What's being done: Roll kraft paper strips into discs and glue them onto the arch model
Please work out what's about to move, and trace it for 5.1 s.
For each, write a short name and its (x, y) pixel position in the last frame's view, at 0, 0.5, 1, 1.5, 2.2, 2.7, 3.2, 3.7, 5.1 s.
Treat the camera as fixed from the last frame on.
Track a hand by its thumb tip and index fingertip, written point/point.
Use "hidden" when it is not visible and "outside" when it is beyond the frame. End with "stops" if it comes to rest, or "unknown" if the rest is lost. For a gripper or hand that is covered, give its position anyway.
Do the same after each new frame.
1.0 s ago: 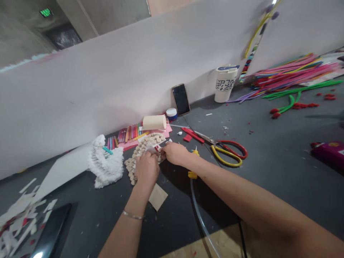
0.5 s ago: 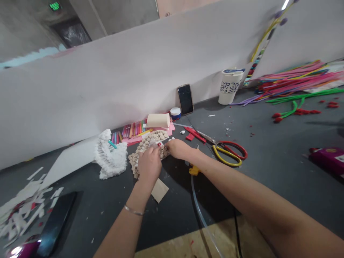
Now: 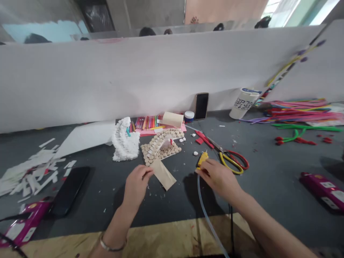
kraft paper strip: (163, 174) (163, 174) (169, 183) (169, 181) stops
yellow hot glue gun: (203, 161) (209, 168) (213, 166) (216, 168) (213, 162) stops
left hand: (151, 170)/(154, 173) (172, 192)/(173, 183) (159, 179)/(164, 171) (158, 177)/(161, 176) (167, 150)/(166, 151) (170, 145)/(167, 146) (168, 145)/(165, 147) (170, 145)/(165, 147) (171, 145)/(169, 150)
right hand: (198, 170)/(202, 174) (212, 203)/(206, 204) (208, 203)/(198, 198) (228, 214)/(212, 211) (185, 144)/(180, 143) (178, 142)/(177, 143) stops

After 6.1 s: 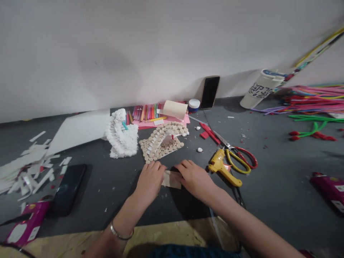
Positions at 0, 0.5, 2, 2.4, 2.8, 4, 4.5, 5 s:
kraft paper strip: (171, 179) (171, 184) (188, 182) (189, 185) (187, 196) (176, 186) stops
left hand: (161, 175)/(166, 171) (159, 178)/(161, 180) (180, 190)/(179, 196) (174, 189)/(182, 189) (185, 192)/(186, 196) (164, 192)/(167, 193) (163, 193)/(166, 194) (163, 193)/(164, 195)
right hand: (180, 176)/(176, 172) (184, 181)/(182, 182) unknown

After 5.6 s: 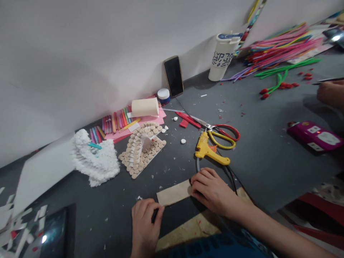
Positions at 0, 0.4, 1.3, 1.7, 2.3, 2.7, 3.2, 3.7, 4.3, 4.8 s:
left hand: (160, 206)/(160, 210) (159, 205)/(160, 209) (162, 200)/(165, 201) (150, 147)/(150, 147) (153, 143)/(151, 145) (151, 144)/(151, 146) (152, 144)/(151, 145) (155, 143)/(153, 145) (153, 145)/(153, 145) (153, 146)/(152, 146)
right hand: (192, 189)/(195, 194) (192, 188)/(196, 194) (188, 182)/(190, 185) (166, 141)/(163, 139) (163, 143)/(163, 141) stops

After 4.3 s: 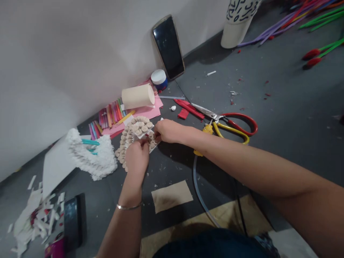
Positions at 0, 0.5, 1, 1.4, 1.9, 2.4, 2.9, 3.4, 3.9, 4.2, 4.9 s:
kraft paper strip: (172, 196) (172, 196) (172, 196) (172, 196) (172, 196) (172, 197) (170, 198) (160, 190) (165, 193) stops
left hand: (146, 142)/(147, 140) (145, 144)/(147, 142) (144, 144)/(147, 142) (145, 145)/(148, 142) (143, 146)/(145, 144) (158, 196)/(157, 184) (154, 199)/(157, 199) (143, 202)/(148, 202) (151, 205)/(156, 206) (152, 204)/(155, 206) (149, 204)/(152, 208)
right hand: (158, 140)/(158, 138) (157, 141)/(158, 138) (158, 141)/(157, 138) (158, 141)/(157, 137) (157, 141)/(157, 138) (160, 144)/(158, 140) (179, 186)/(178, 189) (170, 189)/(168, 191) (178, 197)/(178, 197) (180, 194)/(181, 195) (177, 193)/(182, 193)

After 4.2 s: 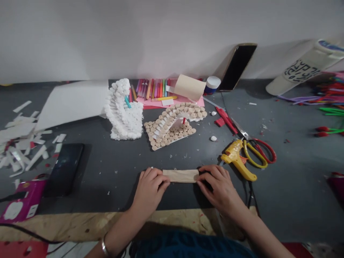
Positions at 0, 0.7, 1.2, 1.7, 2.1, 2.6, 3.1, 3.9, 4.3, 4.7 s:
kraft paper strip: (181, 176) (182, 176) (182, 176) (182, 177) (183, 176) (182, 177) (182, 175) (185, 157) stops
left hand: (166, 179)/(168, 183) (166, 178)/(164, 183) (166, 178)/(162, 184) (160, 176)/(164, 181) (173, 183)/(173, 181) (172, 182)/(174, 183) (171, 176)/(171, 180) (174, 160)/(173, 162) (172, 158)/(169, 162) (169, 156)/(167, 159)
right hand: (200, 180)/(199, 182) (198, 178)/(200, 181) (197, 176)/(204, 181) (202, 174)/(202, 177) (200, 179)/(197, 179) (196, 179)/(196, 182) (195, 179)/(195, 179) (198, 159)/(197, 160) (197, 155)/(198, 158) (195, 153)/(200, 156)

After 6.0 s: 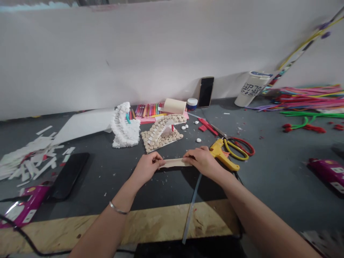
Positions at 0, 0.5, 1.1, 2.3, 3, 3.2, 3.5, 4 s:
left hand: (165, 161)/(163, 164) (162, 160)/(164, 160) (167, 162)/(167, 164) (166, 163)/(170, 165) (167, 169)/(165, 172) (163, 165)/(163, 168) (160, 162)/(160, 164) (156, 163)/(158, 165)
right hand: (184, 157)/(185, 162) (182, 159)/(182, 160) (183, 157)/(192, 167) (186, 157)/(184, 157) (183, 163)/(183, 164) (183, 160)/(185, 163) (179, 159)/(179, 160) (180, 159)/(180, 162)

